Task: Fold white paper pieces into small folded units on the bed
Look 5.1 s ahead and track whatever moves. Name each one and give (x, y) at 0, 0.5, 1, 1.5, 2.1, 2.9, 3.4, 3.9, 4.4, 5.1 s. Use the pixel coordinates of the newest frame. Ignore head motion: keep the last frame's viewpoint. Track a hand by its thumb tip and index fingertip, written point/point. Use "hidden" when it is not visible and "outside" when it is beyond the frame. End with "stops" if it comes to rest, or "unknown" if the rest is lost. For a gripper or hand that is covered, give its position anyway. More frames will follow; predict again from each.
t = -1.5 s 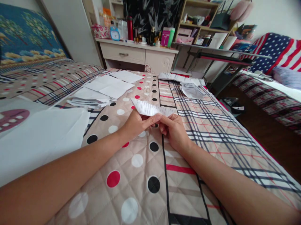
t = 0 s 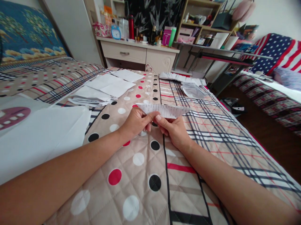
small folded white paper: (163, 111) (164, 110) (151, 104) (153, 109) (160, 107) (158, 108) (156, 107) (156, 106) (158, 105) (154, 108)
left hand: (162, 112)/(152, 126) (162, 110)/(157, 125) (152, 105)/(148, 118) (160, 116)/(155, 124) (145, 101)/(144, 112) (155, 109)/(150, 119) (155, 109)/(148, 119) (151, 107)/(150, 116) (147, 98)/(144, 100) (146, 102)/(144, 105)
right hand: (156, 115)/(160, 125) (164, 113)/(163, 123) (168, 108)/(163, 117) (159, 116)/(156, 128) (167, 114)/(167, 126) (164, 111)/(164, 123) (162, 111)/(159, 121) (161, 113)/(161, 126) (160, 111)/(158, 123) (153, 117)/(155, 125)

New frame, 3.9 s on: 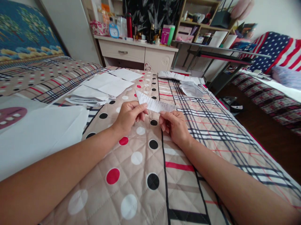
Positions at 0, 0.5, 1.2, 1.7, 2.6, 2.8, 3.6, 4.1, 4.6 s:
small folded white paper: (154, 105) (156, 104) (152, 107) (150, 107) (155, 111) (155, 111) (157, 114) stops
left hand: (149, 105)/(149, 115) (145, 97)/(142, 99) (144, 101)/(143, 104) (145, 107)/(144, 99) (147, 112)/(149, 106) (147, 112)/(149, 107) (149, 114)/(152, 108) (151, 115)/(153, 110) (149, 116)/(154, 111)
right hand: (160, 112)/(159, 124) (158, 110)/(157, 121) (151, 116)/(153, 124) (153, 114)/(153, 114) (155, 114)/(155, 115) (154, 114)/(155, 113) (153, 116)/(153, 115) stops

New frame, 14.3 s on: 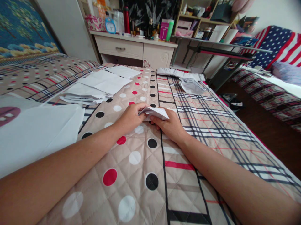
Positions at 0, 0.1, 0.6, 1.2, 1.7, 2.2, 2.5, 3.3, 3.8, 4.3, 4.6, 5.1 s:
small folded white paper: (155, 113) (155, 113) (155, 113) (155, 113) (157, 111) (157, 108) (153, 107) (149, 108) (149, 108) (152, 103) (153, 103) (156, 106)
left hand: (146, 115)/(154, 110) (146, 115)/(154, 110) (146, 115)/(154, 110) (146, 115)/(154, 110) (149, 111)/(153, 112) (155, 117)/(153, 100) (153, 110)/(151, 103) (152, 109)/(151, 111) (152, 106)/(148, 110) (133, 91)/(144, 105) (143, 94)/(144, 105) (147, 98)/(146, 110)
right hand: (152, 118)/(151, 117) (152, 118)/(151, 116) (152, 118)/(151, 117) (152, 118)/(151, 116) (154, 113)/(155, 116) (164, 109)/(163, 108) (161, 108)/(161, 114) (155, 111)/(158, 109) (158, 109)/(162, 110) (167, 104)/(172, 113) (166, 105)/(172, 112) (163, 106)/(163, 111)

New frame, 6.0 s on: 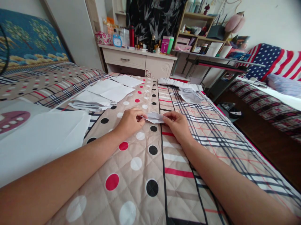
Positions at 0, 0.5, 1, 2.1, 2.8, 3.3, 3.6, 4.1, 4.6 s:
small folded white paper: (155, 117) (153, 117) (153, 117) (190, 101) (190, 96) (185, 97) stops
left hand: (143, 119)/(148, 119) (144, 118)/(144, 110) (142, 114)/(145, 112) (144, 114)/(146, 117) (145, 115)/(146, 118) (145, 115)/(147, 118) (145, 113)/(147, 117) outside/(143, 177) unknown
right hand: (162, 117)/(162, 117) (163, 118)/(164, 119) (163, 118)/(165, 120) (196, 106)/(197, 105) (198, 102)/(197, 102) (183, 104)/(184, 100) (148, 117)/(149, 113) (148, 118)/(148, 117) (147, 118)/(147, 118)

